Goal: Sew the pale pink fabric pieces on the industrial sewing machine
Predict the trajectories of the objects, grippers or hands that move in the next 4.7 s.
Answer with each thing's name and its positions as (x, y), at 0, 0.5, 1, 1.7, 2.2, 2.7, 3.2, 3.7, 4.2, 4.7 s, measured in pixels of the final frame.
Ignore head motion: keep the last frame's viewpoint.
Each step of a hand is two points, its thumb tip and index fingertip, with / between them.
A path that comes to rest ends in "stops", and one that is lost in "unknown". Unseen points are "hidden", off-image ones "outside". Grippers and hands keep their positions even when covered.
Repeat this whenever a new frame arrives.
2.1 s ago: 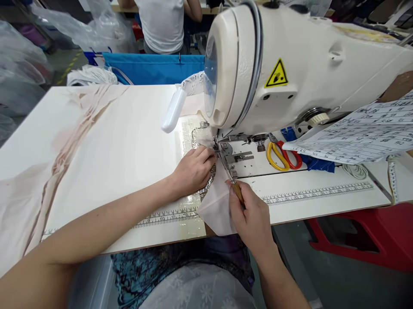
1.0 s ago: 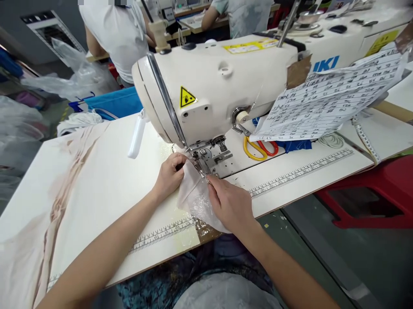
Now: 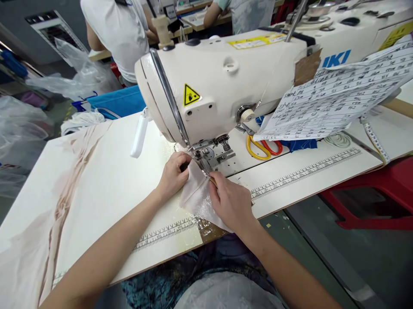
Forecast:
pale pink fabric piece: (197, 196) (197, 196) (196, 194) (196, 195) (196, 195) (199, 199) (212, 216) (211, 215) (213, 213) (213, 211)
wooden-handled awl: (209, 178) (209, 177) (207, 176) (208, 175) (208, 176) (212, 181) (236, 228) (235, 227) (231, 220) (228, 215)
left hand: (193, 163)/(193, 167) (194, 163)/(193, 167) (195, 163)/(192, 168) (193, 164)/(195, 163) (184, 165)/(194, 164) (196, 167)/(202, 169) (197, 179)/(204, 170) (199, 183)/(206, 170) (202, 187)/(205, 170) (204, 191)/(206, 172)
right hand: (212, 182)/(209, 176) (213, 181)/(209, 176) (214, 183)/(209, 179) (213, 183)/(209, 178) (213, 182)/(210, 178) (218, 188)/(214, 180) (241, 233)/(229, 222) (238, 232)/(227, 220) (235, 226)/(225, 213) (231, 220)/(221, 209)

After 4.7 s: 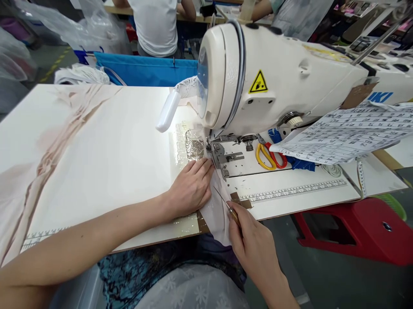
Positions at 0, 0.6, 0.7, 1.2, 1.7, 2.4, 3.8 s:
pale pink fabric piece: (216, 204) (212, 195) (210, 191) (205, 182) (200, 166) (196, 152) (192, 143)
wooden-handled awl: (232, 211) (225, 202) (224, 198) (221, 197) (229, 203) (244, 202) (217, 190)
left hand: (210, 184)/(215, 166) (209, 181)/(214, 164) (208, 178)/(213, 163) (200, 166)/(207, 157) (210, 181)/(213, 167) (207, 181)/(214, 168) (207, 174)/(209, 162)
right hand: (235, 216)/(226, 204) (229, 207)/(221, 196) (228, 203)/(220, 193) (224, 203)/(217, 194) (230, 209)/(223, 198) (241, 206)/(235, 197) (213, 188)/(208, 183)

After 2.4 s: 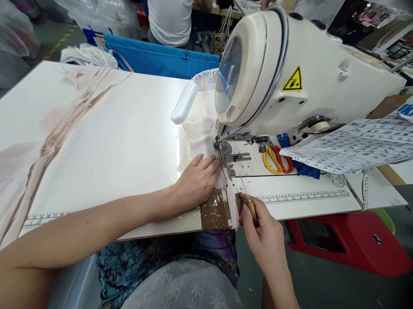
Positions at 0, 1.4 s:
pale pink fabric piece: (204, 148) (200, 138)
wooden-handled awl: (249, 203) (224, 189)
right hand: (247, 206)/(240, 197) (220, 186)/(214, 181)

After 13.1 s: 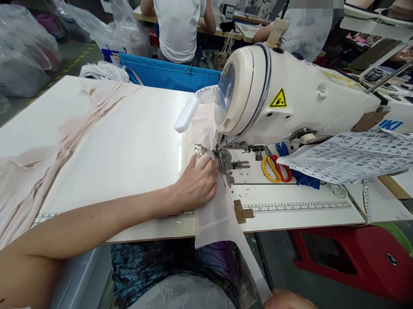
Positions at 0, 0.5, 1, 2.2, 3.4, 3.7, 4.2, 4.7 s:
pale pink fabric piece: (217, 215) (216, 206) (219, 192) (220, 190) (219, 202) (219, 202) (220, 200) (214, 206)
wooden-handled awl: hidden hidden (267, 270) (239, 245) (241, 245) (237, 240) (238, 247) (233, 218)
left hand: (217, 182)/(218, 169) (218, 184)/(219, 171) (217, 186)/(219, 173) (212, 174)/(213, 169) (217, 183)/(217, 172) (218, 184)/(218, 173) (216, 176)/(215, 170) (215, 158)/(214, 162)

